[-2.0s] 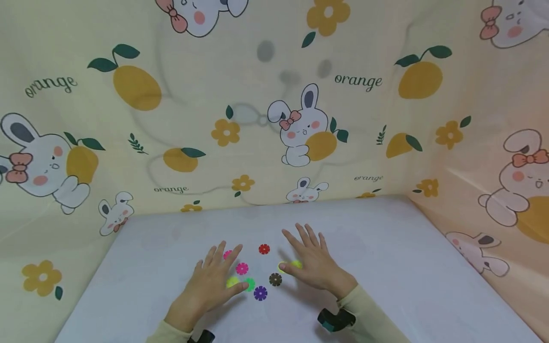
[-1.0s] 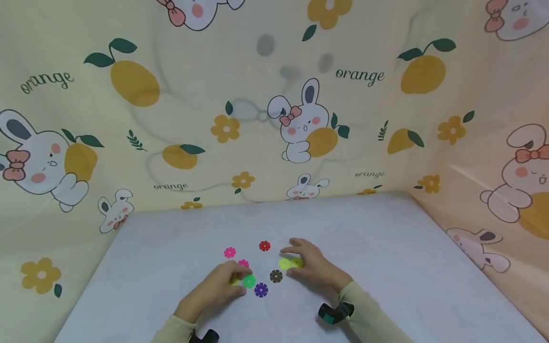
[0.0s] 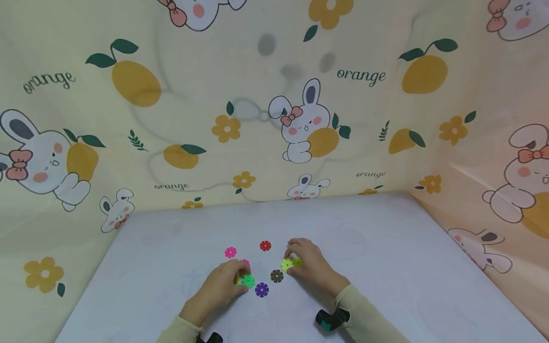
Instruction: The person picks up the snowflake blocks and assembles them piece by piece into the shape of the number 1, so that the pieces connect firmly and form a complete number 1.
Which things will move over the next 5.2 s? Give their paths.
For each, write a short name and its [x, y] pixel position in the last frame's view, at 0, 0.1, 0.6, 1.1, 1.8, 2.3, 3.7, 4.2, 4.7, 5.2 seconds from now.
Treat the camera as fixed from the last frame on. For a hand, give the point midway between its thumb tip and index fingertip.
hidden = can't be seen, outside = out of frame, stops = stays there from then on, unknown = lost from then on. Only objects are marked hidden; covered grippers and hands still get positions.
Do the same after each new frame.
green snowflake block: [249, 281] [249, 281] [252, 270] [253, 263] [259, 259] [260, 262] [259, 261] [257, 260] [254, 261] [251, 267]
yellow snowflake block: [287, 264] [287, 264] [286, 259] [283, 248] [275, 252] [272, 257] [269, 261] [269, 259] [266, 259] [262, 262]
left hand: [255, 282] [255, 283] [259, 275] [261, 264] [265, 260] [267, 264] [268, 269] [266, 266] [271, 255] [275, 259]
right hand: [291, 265] [291, 265] [288, 261] [285, 247] [279, 249] [275, 253] [270, 258] [273, 255] [271, 257] [271, 260]

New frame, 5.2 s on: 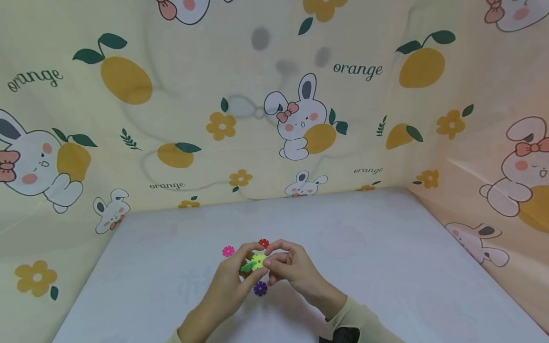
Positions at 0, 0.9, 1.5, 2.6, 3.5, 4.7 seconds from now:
green snowflake block: [248, 267] [245, 262] [221, 248] [232, 254] [242, 260] [244, 262]
yellow snowflake block: [259, 261] [256, 257] [233, 245] [244, 251] [255, 257] [256, 260]
purple snowflake block: [260, 288] [260, 288] [260, 288] [273, 256] [271, 253] [268, 253]
left hand: [273, 258] [268, 257] [248, 243] [257, 249] [267, 257] [271, 257]
right hand: [268, 258] [270, 253] [266, 272] [278, 257] [274, 254] [271, 254]

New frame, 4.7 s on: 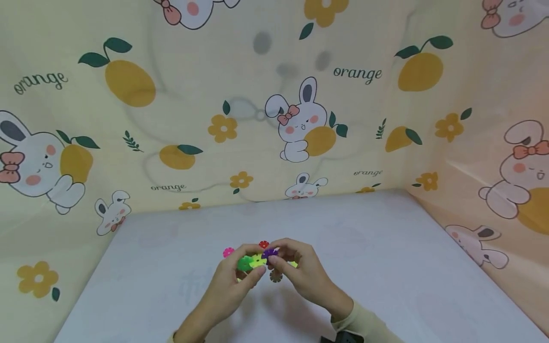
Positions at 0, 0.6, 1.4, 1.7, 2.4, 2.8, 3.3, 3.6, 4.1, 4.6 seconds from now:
green snowflake block: [245, 263] [247, 272] [241, 270] [235, 267] [227, 263] [226, 263] [226, 262] [227, 264] [231, 264] [234, 267]
yellow snowflake block: [257, 261] [258, 266] [251, 265] [245, 261] [238, 257] [237, 256] [238, 256] [239, 257] [242, 259] [245, 262]
purple snowflake block: [269, 253] [267, 260] [261, 261] [256, 258] [250, 254] [249, 252] [250, 254] [250, 254] [253, 256] [257, 259]
yellow snowflake block: [293, 264] [293, 264] [293, 264] [293, 264] [293, 264] [297, 262] [297, 262] [296, 259] [285, 245] [279, 249]
left hand: [272, 258] [277, 261] [273, 261] [266, 259] [259, 254] [259, 252] [260, 253] [261, 253] [264, 256] [266, 259]
right hand: [272, 255] [271, 257] [268, 258] [280, 242] [297, 253] [302, 261] [303, 260] [300, 254] [290, 241] [284, 246]

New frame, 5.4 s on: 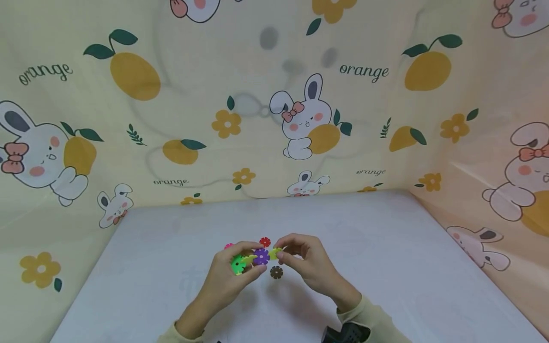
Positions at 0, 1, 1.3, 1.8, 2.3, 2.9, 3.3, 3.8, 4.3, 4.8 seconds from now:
green snowflake block: [238, 265] [240, 265] [238, 264] [240, 265] [239, 267] [241, 269] [233, 266] [222, 257] [229, 263] [237, 269]
yellow snowflake block: [249, 260] [250, 261] [249, 257] [251, 259] [250, 259] [247, 263] [239, 260] [228, 252] [234, 255] [243, 262]
yellow snowflake block: [275, 253] [273, 253] [272, 250] [273, 249] [272, 250] [269, 253] [263, 252] [252, 241] [257, 244] [266, 255]
brown snowflake block: [276, 272] [276, 272] [276, 272] [276, 272] [276, 272] [276, 272] [276, 272] [276, 272] [277, 266] [279, 248]
left hand: [271, 257] [272, 259] [271, 254] [272, 255] [271, 252] [272, 250] [265, 249] [252, 239] [258, 243] [270, 254]
right hand: [280, 251] [278, 253] [279, 249] [281, 244] [280, 248] [277, 251] [279, 245] [279, 266] [283, 264] [285, 246]

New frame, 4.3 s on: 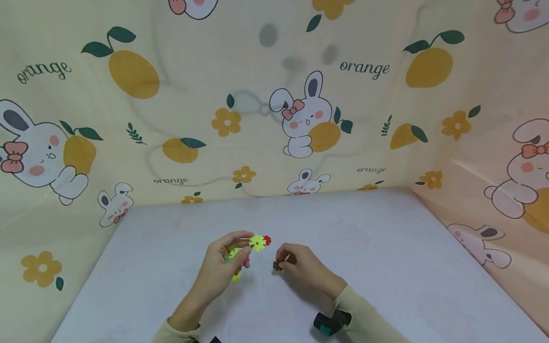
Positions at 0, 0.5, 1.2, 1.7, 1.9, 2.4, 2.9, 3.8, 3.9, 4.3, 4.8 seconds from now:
green snowflake block: [230, 262] [237, 267] [235, 266] [234, 267] [235, 267] [235, 266] [237, 268] [244, 285] [244, 287] hidden hidden
yellow snowflake block: [234, 253] [243, 261] [242, 260] [241, 261] [241, 261] [241, 262] [243, 265] [251, 278] [251, 281] [248, 273] hidden
purple snowflake block: hidden [254, 259] [252, 257] [253, 257] [253, 257] [253, 260] [254, 261] [259, 268] [259, 273] [256, 266] [254, 269]
yellow snowflake block: [257, 243] [266, 254] [264, 253] [265, 254] [265, 254] [265, 256] [265, 257] stops
brown snowflake block: [278, 265] [279, 246] [277, 248] [277, 247] [275, 249] [275, 251] [274, 252] stops
left hand: [259, 242] [270, 253] [269, 254] [269, 255] [269, 255] [271, 258] [273, 257] [273, 250] [276, 254] stops
right hand: [283, 262] [285, 245] [283, 247] stops

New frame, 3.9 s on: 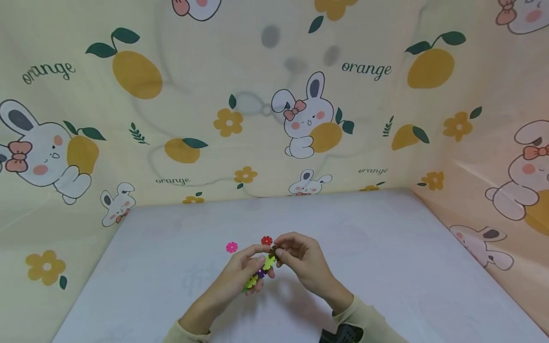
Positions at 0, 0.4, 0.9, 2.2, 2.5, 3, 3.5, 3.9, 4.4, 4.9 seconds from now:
purple snowflake block: [261, 272] [258, 266] [256, 269] [226, 249] [226, 249] [226, 249] [229, 251] [233, 254] [235, 260] [236, 259]
yellow snowflake block: [269, 263] [269, 260] [269, 261] [237, 242] [238, 242] [237, 242] [240, 243] [243, 247] [246, 252] [247, 253]
brown snowflake block: [274, 252] [276, 251] [274, 255] [246, 234] [247, 235] [247, 234] [248, 237] [251, 240] [256, 244] [258, 245]
yellow snowflake block: [236, 275] [236, 275] [236, 275] [236, 275] [236, 275] [239, 275] [251, 264] [270, 239] stops
left hand: [277, 254] [279, 256] [280, 255] [250, 234] [250, 235] [250, 235] [253, 236] [256, 239] [264, 245] [265, 248]
right hand: [280, 248] [283, 248] [282, 250] [248, 266] [239, 274] [243, 275] [255, 261] [275, 234] stops

